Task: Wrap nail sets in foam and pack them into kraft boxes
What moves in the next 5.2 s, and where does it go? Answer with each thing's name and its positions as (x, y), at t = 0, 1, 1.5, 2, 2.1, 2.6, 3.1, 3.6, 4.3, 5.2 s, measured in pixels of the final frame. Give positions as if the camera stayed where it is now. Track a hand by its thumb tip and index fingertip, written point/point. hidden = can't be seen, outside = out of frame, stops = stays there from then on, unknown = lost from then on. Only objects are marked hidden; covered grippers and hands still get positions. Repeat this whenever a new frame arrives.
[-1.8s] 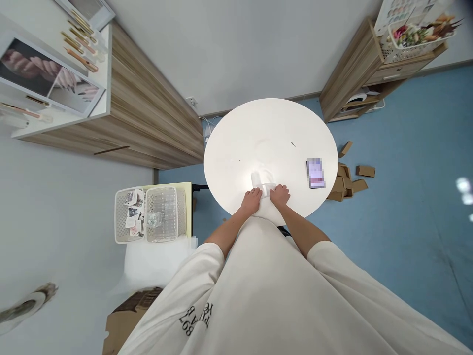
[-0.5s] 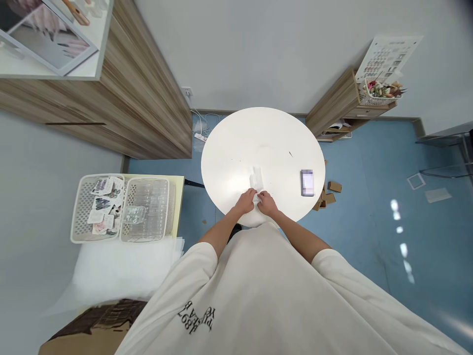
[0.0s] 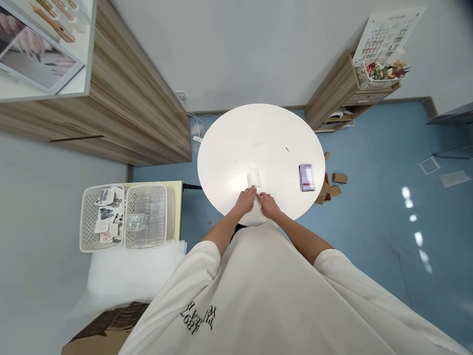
nail set in white foam wrap: (254, 183) (255, 180) (252, 182) (254, 181) (254, 181) (234, 179) (220, 178) stops
left hand: (251, 202)/(258, 190) (254, 190)/(255, 187) (252, 200)/(254, 186) (251, 200)/(254, 185) (250, 200)/(253, 186) (229, 197)/(231, 183) (215, 197)/(218, 182) (219, 199)/(220, 185) (243, 239)/(239, 225) (161, 348)/(149, 339)
right hand: (265, 207)/(256, 194) (262, 191)/(255, 187) (258, 180)/(254, 175) (259, 190)/(257, 181) (257, 190)/(257, 181) (236, 187)/(235, 178) (224, 187)/(222, 177) (236, 193)/(235, 185) (256, 226)/(251, 220) (176, 315)/(168, 311)

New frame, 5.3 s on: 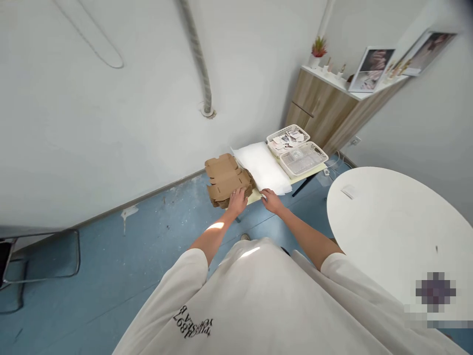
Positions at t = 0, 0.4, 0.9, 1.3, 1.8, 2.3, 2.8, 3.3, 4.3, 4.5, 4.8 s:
brown kraft mailer box: (226, 177) (226, 177) (224, 175) (222, 171) (272, 157) (368, 201) (386, 224) (380, 224) (375, 224) stops
left hand: (246, 198)/(247, 188) (227, 197)/(228, 194) (225, 194)/(227, 193) (222, 188)/(228, 178) (273, 180)/(276, 169) (368, 219)/(369, 212) (377, 233)/(379, 232) (363, 225)/(367, 228) (365, 228)/(376, 232) stops
right hand: (263, 198)/(259, 193) (241, 193)/(236, 189) (238, 189)/(235, 188) (236, 178)/(229, 174) (286, 175)/(279, 169) (381, 226)/(373, 215) (392, 247)/(386, 238) (379, 242)/(373, 238) (403, 236)/(399, 234) (406, 237)/(398, 234) (408, 241)/(398, 238)

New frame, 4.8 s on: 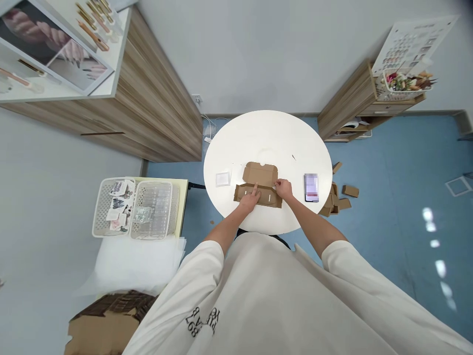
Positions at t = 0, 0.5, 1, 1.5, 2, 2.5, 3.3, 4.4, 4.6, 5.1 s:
left hand: (253, 204)/(261, 195) (252, 204)/(258, 199) (239, 202)/(241, 189) (241, 198)/(239, 187) (243, 199)/(244, 192) (250, 206)/(251, 195) (248, 207)/(251, 200) (245, 206)/(252, 195) stops
right hand: (277, 183)/(273, 184) (263, 203)/(265, 187) (263, 203)/(265, 186) (262, 204)/(265, 185) (262, 204)/(266, 186) (262, 204)/(266, 186) (262, 206)/(265, 186) (282, 208)/(284, 194) (279, 207)/(282, 191) (276, 204)/(273, 193)

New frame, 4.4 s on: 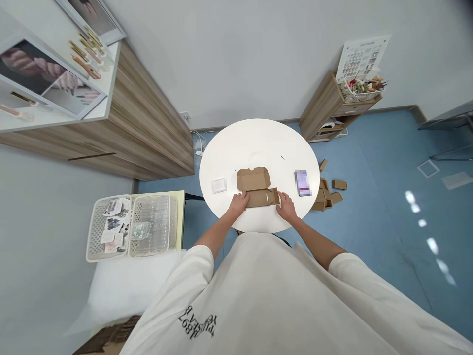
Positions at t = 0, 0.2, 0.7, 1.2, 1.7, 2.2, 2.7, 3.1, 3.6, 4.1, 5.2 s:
nail set in white foam wrap: (219, 185) (219, 185) (219, 185) (219, 185) (219, 185) (219, 185) (219, 184) (220, 185) (231, 183) (260, 197) (257, 198)
left hand: (243, 208)/(249, 196) (243, 209)/(250, 197) (244, 209)/(249, 198) (245, 210)/(250, 197) (245, 210)/(250, 197) (247, 209)/(251, 197) (218, 188)/(210, 187) (222, 188)/(214, 187) (228, 188)/(227, 184) (255, 201)/(257, 196) (237, 190)/(235, 184)
right hand: (279, 205)/(279, 191) (275, 204)/(276, 189) (272, 202)/(268, 191) (267, 204)/(266, 202) (264, 205)/(266, 201) (265, 206)/(262, 190) (265, 206)/(262, 189) (265, 205)/(262, 189) (266, 206)/(263, 186) (266, 205)/(266, 185) (274, 186)/(276, 180)

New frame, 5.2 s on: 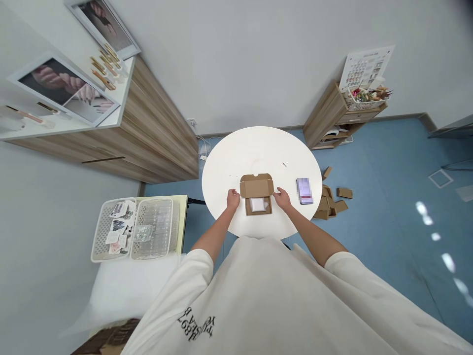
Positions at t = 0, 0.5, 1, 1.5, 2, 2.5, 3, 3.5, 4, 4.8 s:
left hand: (238, 196)/(236, 190) (245, 190)/(246, 190) (238, 183)/(245, 187) (245, 207)/(247, 202) (246, 211)/(247, 201) (246, 201)/(243, 192) (245, 199)/(246, 193) (244, 200)/(247, 194) (244, 200)/(247, 192) (243, 208)/(242, 191)
right hand: (274, 193)/(276, 188) (271, 189)/(268, 189) (278, 184)/(268, 186) (265, 206)/(264, 201) (265, 210)/(265, 200) (269, 201)/(269, 192) (271, 200)/(269, 192) (271, 200)/(269, 190) (271, 200)/(269, 189) (268, 203)/(272, 189)

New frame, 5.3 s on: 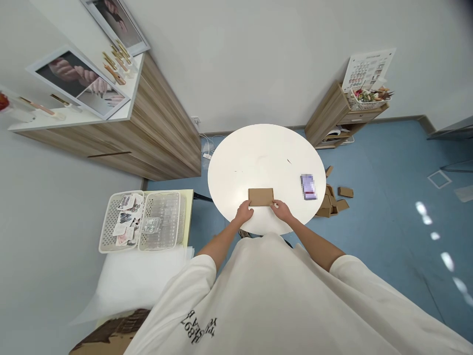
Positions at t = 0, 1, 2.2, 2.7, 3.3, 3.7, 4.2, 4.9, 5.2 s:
brown kraft mailer box: (261, 197) (274, 198) (375, 193) (343, 206) (343, 206) (343, 206) (343, 206) hidden hidden
left hand: (250, 209)/(252, 199) (262, 211)/(266, 202) (359, 204)/(360, 194) (346, 206)/(348, 199) (326, 205)/(329, 198) (284, 210)/(284, 198) (238, 222)/(237, 211) (201, 238)/(200, 229) (172, 244)/(170, 234)
right hand: (273, 204)/(272, 199) (283, 209)/(283, 203) (384, 209)/(384, 203) (367, 212)/(363, 207) (344, 207)/(339, 201) (305, 206)/(302, 200) (257, 215)/(253, 210) (218, 220)/(214, 217) (187, 227)/(182, 225)

